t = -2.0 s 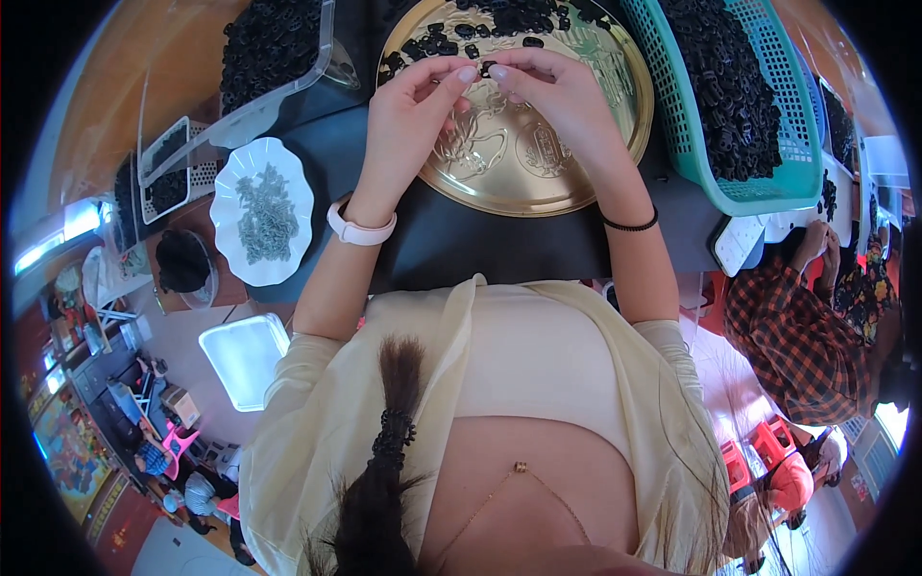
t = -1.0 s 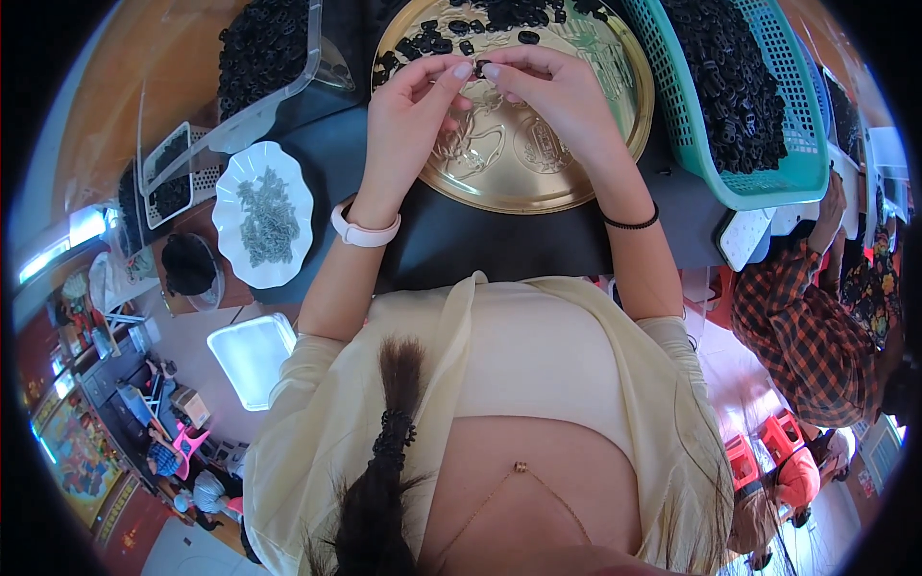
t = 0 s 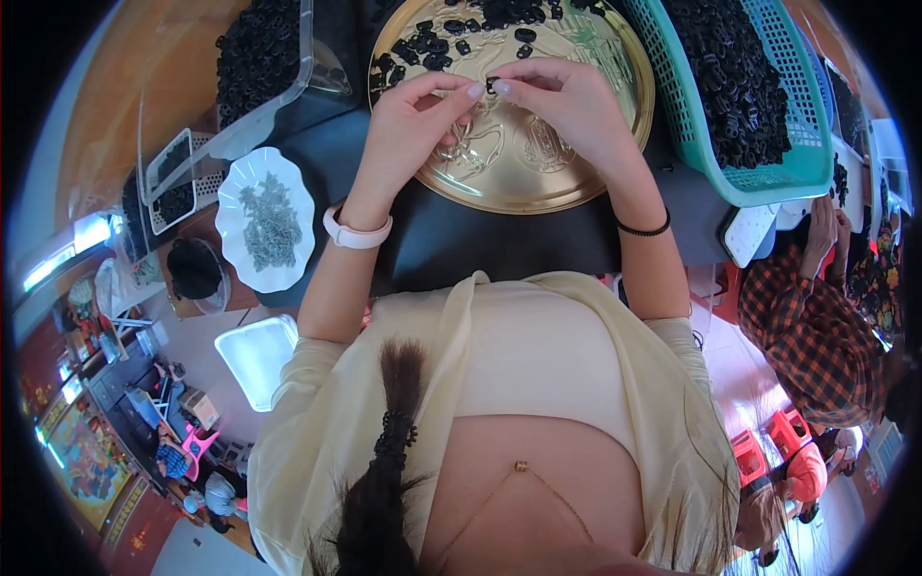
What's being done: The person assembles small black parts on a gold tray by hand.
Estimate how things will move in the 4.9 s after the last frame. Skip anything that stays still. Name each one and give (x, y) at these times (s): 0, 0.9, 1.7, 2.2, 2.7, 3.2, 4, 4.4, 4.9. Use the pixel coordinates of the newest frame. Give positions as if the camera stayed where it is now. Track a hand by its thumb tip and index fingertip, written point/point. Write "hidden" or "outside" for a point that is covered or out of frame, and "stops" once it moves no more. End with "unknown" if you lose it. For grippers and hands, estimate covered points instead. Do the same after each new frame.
small black plastic insert: (491, 85) (527, 50) (528, 54) (526, 53) (507, 63) (516, 51) stops
black oval plastic shell: hidden (484, 28) (512, 49) (515, 52) (484, 62) (503, 48) (494, 48) (497, 52) (496, 56)
left hand: (475, 95)/(475, 91) (474, 41)/(471, 27) (500, 54)/(504, 40) (507, 63)/(504, 38) (468, 67)/(474, 43) (486, 55)/(490, 37) (474, 53)/(483, 34) (478, 56)/(486, 37) (482, 60)/(487, 44)
right hand: (504, 90)/(499, 80) (542, 51)/(534, 45) (539, 55)/(529, 46) (534, 54)/(526, 43) (517, 59)/(482, 45) (532, 53)/(519, 47) (524, 56)/(513, 49) (522, 63)/(518, 40) (521, 70)/(515, 48)

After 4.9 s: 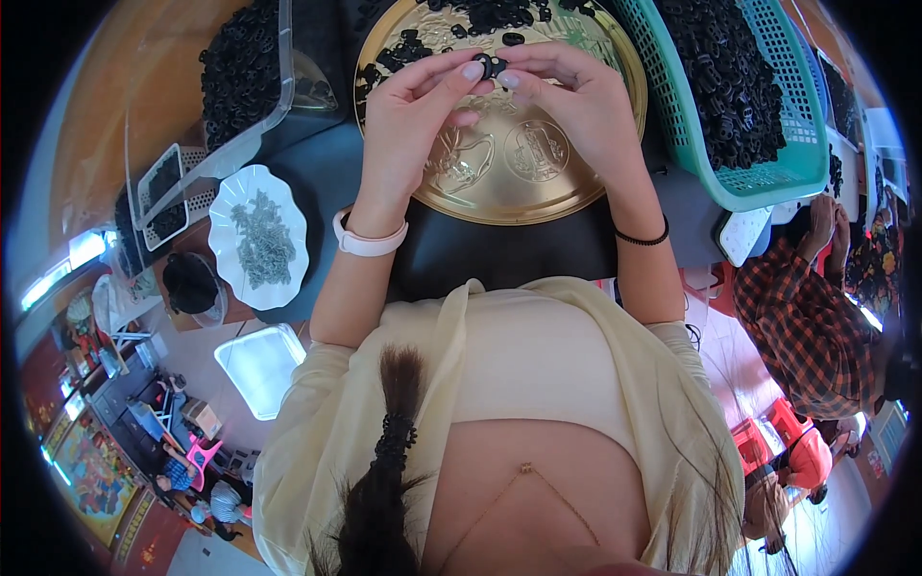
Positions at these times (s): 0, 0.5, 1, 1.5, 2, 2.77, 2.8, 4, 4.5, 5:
small black plastic insert: (500, 66) (497, 72) (494, 76) (489, 89) hidden hidden hidden hidden hidden hidden
black oval plastic shell: (484, 66) (484, 73) (484, 76) (480, 89) (474, 90) (480, 94) (485, 87) (474, 76) (480, 96) (502, 70)
left hand: (470, 71)/(474, 53) (465, 78)/(477, 56) (465, 80)/(472, 61) (465, 89)/(473, 75) (443, 95)/(472, 73) (469, 97)/(476, 83) (466, 92)/(473, 77) (463, 92)/(460, 67) (466, 108)/(472, 85) (481, 86)/(478, 64)
right hand: (510, 80)/(503, 56) (514, 74)/(487, 56) (509, 74)/(483, 60) (497, 88)/(483, 85) (483, 112)/(459, 58) (488, 98)/(449, 65) (492, 91)/(454, 58) (500, 81)/(496, 67) (490, 93)/(455, 75) (529, 69)/(496, 44)

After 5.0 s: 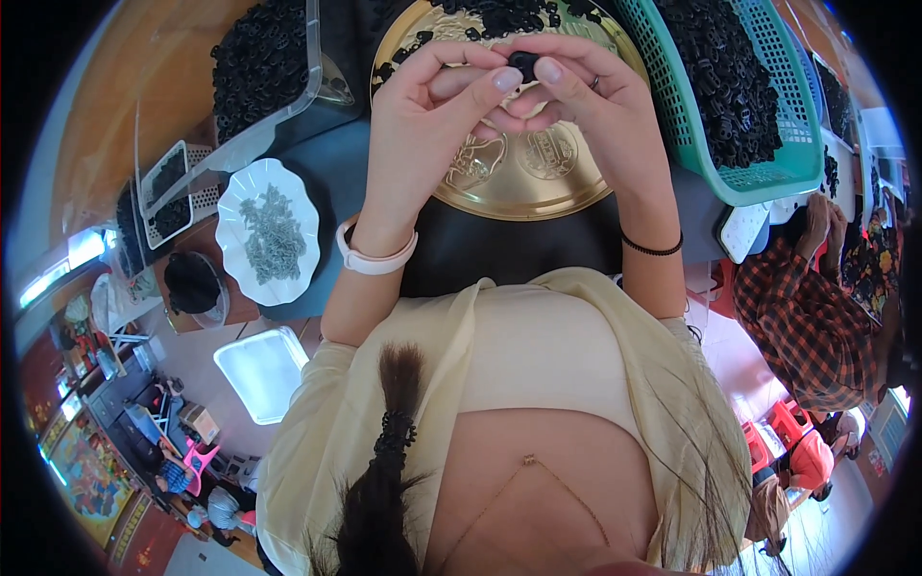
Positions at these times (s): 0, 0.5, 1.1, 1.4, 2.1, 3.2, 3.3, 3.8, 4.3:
black oval plastic shell: (523, 66) (560, 71) hidden hidden hidden hidden hidden hidden hidden
small black plastic insert: (525, 58) (525, 58) (525, 58) (525, 58) (527, 62) (481, 96) (481, 96) (481, 103) (505, 88)
tiny metal spring: hidden hidden hidden hidden (451, 94) (471, 102) (473, 102) (480, 112) (502, 101)
left hand: (504, 80)/(499, 60) (472, 79)/(476, 65) (462, 128)/(460, 111) (469, 128)/(461, 123) (450, 109)/(447, 90) (466, 109)/(440, 103) (467, 110)/(441, 103) (470, 115)/(448, 112) (477, 112)/(462, 103)
right hand: (549, 65)/(516, 42) (586, 74)/(544, 44) (722, 60)/(719, 28) (518, 128)/(509, 115) (530, 67)/(530, 55) (495, 102)/(494, 92) (496, 102)/(495, 92) (497, 107)/(494, 99) (515, 94)/(513, 88)

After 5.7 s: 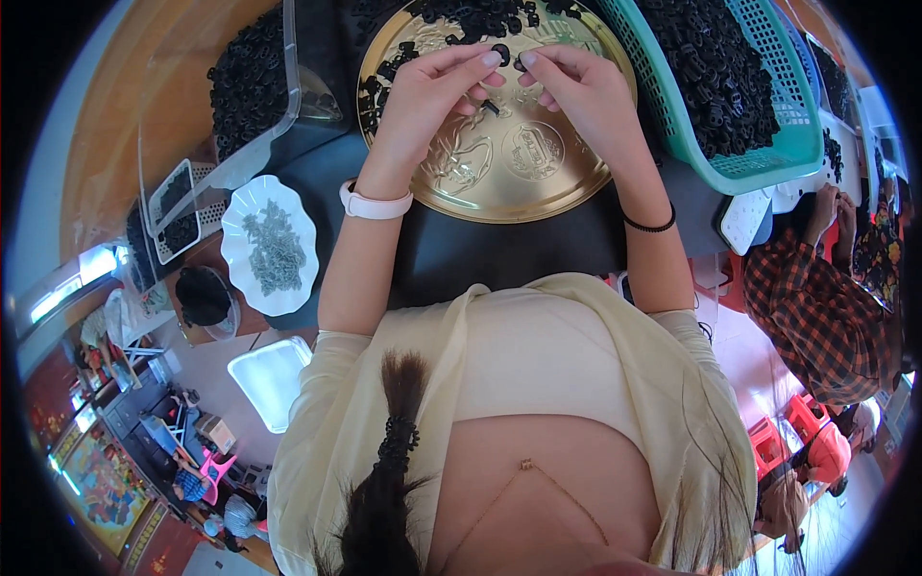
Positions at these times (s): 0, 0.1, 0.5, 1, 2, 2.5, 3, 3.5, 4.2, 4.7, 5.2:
black oval plastic shell: (500, 55) (500, 56) (494, 63) (496, 63) (489, 83) hidden hidden hidden hidden hidden hidden
small black plastic insert: hidden hidden hidden hidden hidden (446, 63) (447, 62) (445, 83) (458, 109) (477, 105) (538, 41)
left hand: (489, 61)/(495, 53) (489, 61)/(497, 51) (490, 72)/(491, 50) (484, 70)/(488, 51) (486, 90)/(490, 68) (428, 83)/(430, 81) (444, 69)/(435, 53) (447, 94)/(443, 77) (458, 116)/(456, 102) (476, 116)/(470, 107) (518, 47)/(525, 22)
right hand: (530, 62)/(522, 67) (528, 63)/(521, 69) (520, 64)/(512, 71) (518, 64)/(507, 56) (497, 73)/(459, 67) (685, 22)/(684, 1) (518, 95)/(506, 83) (487, 134)/(486, 129) (478, 113)/(483, 104) (501, 117)/(493, 107) (547, 44)/(532, 36)

